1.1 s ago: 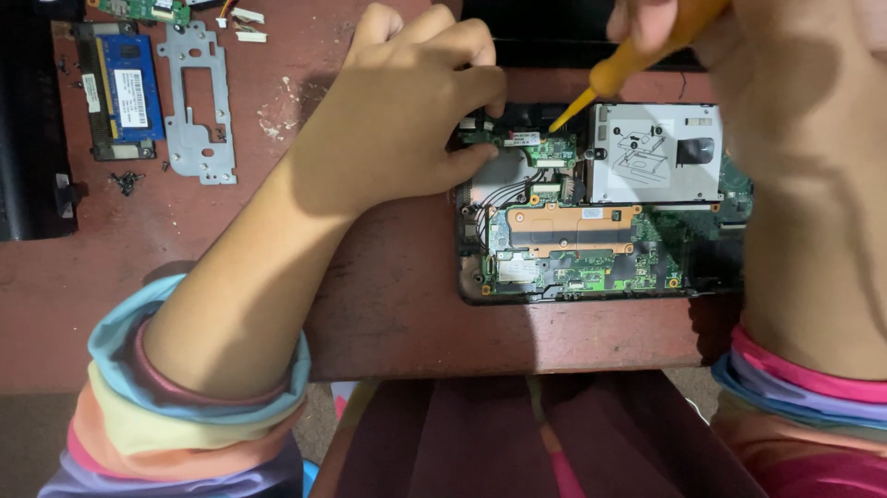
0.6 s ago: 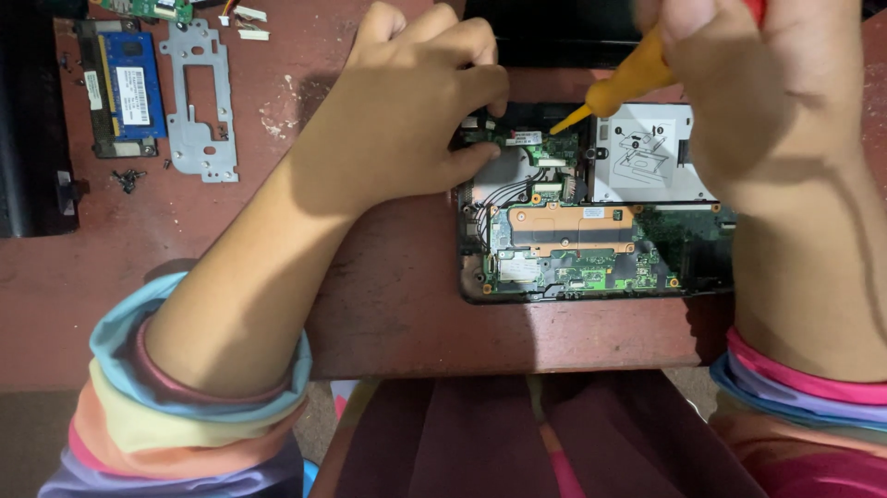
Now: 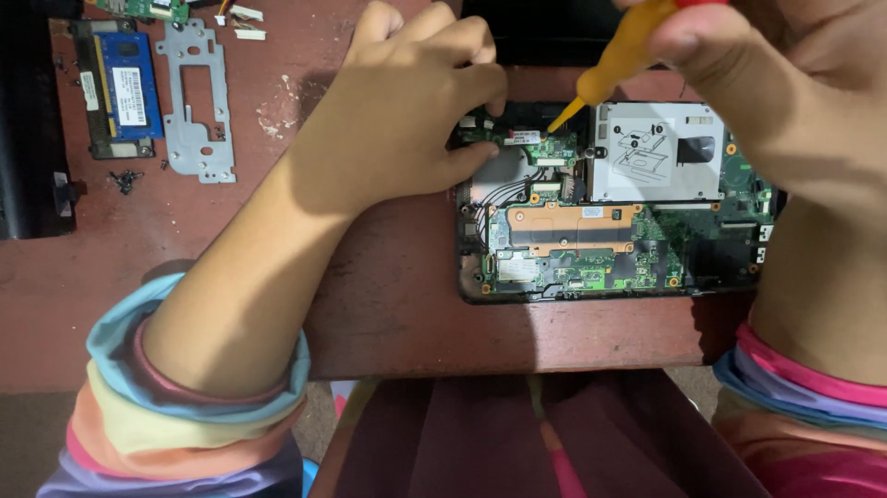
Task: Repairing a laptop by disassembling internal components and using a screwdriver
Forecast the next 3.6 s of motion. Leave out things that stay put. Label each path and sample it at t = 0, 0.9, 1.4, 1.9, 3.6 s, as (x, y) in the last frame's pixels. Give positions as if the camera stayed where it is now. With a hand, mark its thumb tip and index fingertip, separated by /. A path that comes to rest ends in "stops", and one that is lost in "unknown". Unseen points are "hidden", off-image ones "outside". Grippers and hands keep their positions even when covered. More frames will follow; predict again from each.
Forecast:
yellow screwdriver with red cap: (631, 48) (637, 66) (622, 66) (624, 39) (652, 34)
right hand: (658, 24)/(648, 0) outside/(623, 14) (630, 13)/(608, 37) outside (603, 39)/outside

